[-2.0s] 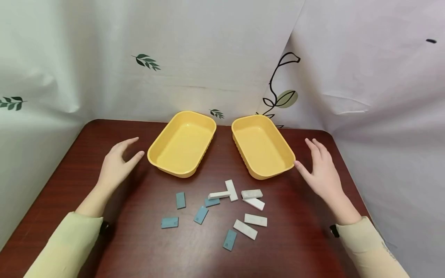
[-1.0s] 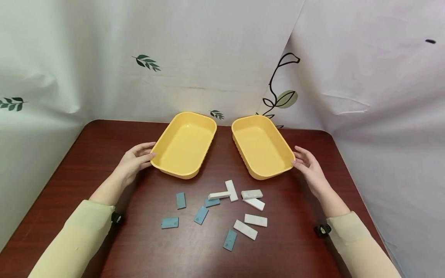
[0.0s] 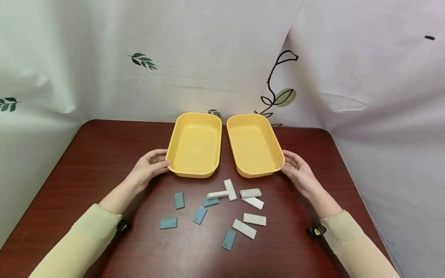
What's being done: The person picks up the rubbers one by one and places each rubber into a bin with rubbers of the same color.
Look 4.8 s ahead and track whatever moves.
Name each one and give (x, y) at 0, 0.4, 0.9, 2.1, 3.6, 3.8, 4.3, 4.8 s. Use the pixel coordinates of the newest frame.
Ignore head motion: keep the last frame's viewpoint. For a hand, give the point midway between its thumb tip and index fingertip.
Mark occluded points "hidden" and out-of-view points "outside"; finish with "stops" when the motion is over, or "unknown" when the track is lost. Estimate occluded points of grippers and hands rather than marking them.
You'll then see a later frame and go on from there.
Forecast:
left hand: (165, 157) (169, 158) (171, 159) (172, 150) (172, 146) stops
right hand: (280, 160) (276, 161) (274, 162) (272, 163) (270, 172) (264, 178) (254, 187) (247, 191)

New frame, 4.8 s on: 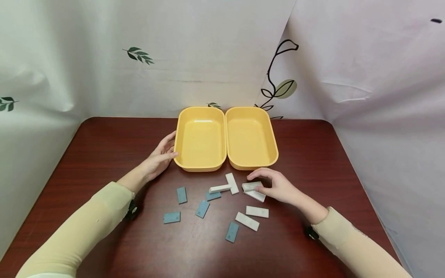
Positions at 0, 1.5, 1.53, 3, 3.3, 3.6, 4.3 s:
white rectangular rubber: (252, 186) (252, 187) (252, 187) (235, 161) (231, 149) (223, 140) (205, 124)
right hand: (249, 186) (247, 189) (247, 190) (229, 162) (225, 150) (217, 140) (199, 124)

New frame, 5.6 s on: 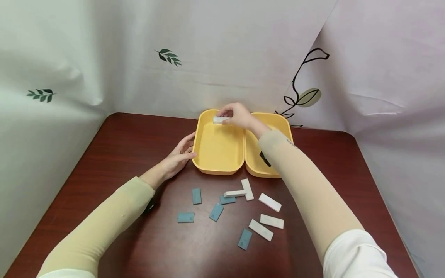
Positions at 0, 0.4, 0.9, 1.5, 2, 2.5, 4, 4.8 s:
white rectangular rubber: (222, 120) (222, 122) (218, 126) (216, 130) (216, 129) stops
right hand: (217, 119) (217, 121) (212, 126) (211, 130) (211, 128) (212, 126) (213, 125) (211, 115)

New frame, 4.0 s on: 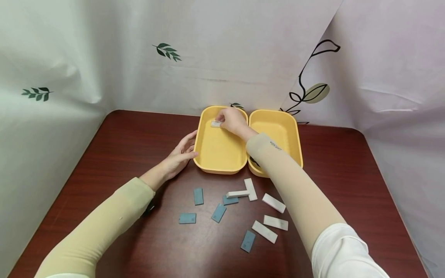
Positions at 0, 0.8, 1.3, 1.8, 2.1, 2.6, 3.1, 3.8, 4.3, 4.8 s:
right hand: (215, 122) (213, 113) (216, 112) (220, 131) (224, 143) (230, 164) (234, 183) (234, 194) stops

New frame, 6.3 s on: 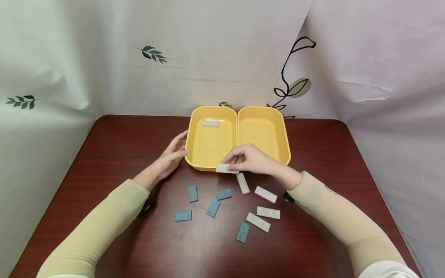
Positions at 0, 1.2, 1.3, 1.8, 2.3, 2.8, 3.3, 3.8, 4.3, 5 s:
white rectangular rubber: (227, 168) (225, 127) (223, 126) (218, 120) (216, 120) (212, 127) stops
right hand: (223, 168) (220, 124) (219, 122) (213, 116) (211, 116) (206, 124) stops

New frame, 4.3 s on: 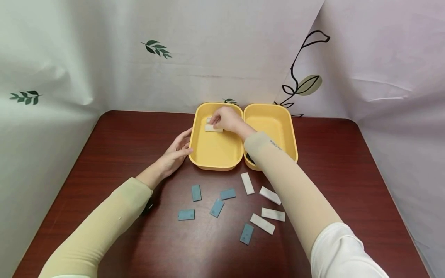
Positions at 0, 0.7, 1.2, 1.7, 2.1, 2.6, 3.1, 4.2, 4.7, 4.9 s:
right hand: (209, 125) (210, 125) (210, 127) (209, 127) (210, 126) (210, 126) (211, 126) (216, 120) (219, 144) (222, 153)

